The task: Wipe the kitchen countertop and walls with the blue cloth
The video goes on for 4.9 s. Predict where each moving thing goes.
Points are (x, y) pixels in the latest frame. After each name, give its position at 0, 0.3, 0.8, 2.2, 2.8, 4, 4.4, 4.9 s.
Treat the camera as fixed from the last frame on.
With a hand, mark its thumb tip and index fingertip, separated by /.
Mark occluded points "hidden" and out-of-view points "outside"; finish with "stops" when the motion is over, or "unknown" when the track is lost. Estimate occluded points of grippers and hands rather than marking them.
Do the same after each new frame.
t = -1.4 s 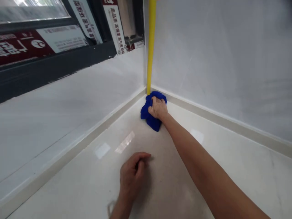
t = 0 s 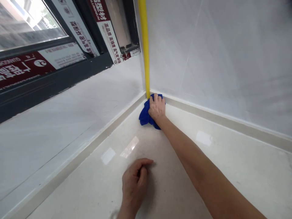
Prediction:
blue cloth: (151, 113) (153, 118) (150, 113) (163, 115) (164, 115) (163, 125) (157, 121) (158, 118)
left hand: (143, 167)/(150, 164) (143, 168)/(151, 164) (143, 168)/(152, 164) (145, 170)/(154, 164) (146, 171)/(155, 164) (148, 169)/(157, 162) (149, 169)/(159, 163) (145, 166)/(155, 159)
right hand: (152, 105)/(150, 101) (155, 111)/(156, 107) (152, 107)/(153, 101) (152, 107)/(149, 99) (152, 107)/(154, 103) (151, 121)/(149, 113) (145, 115)/(147, 107) (146, 111)/(147, 104)

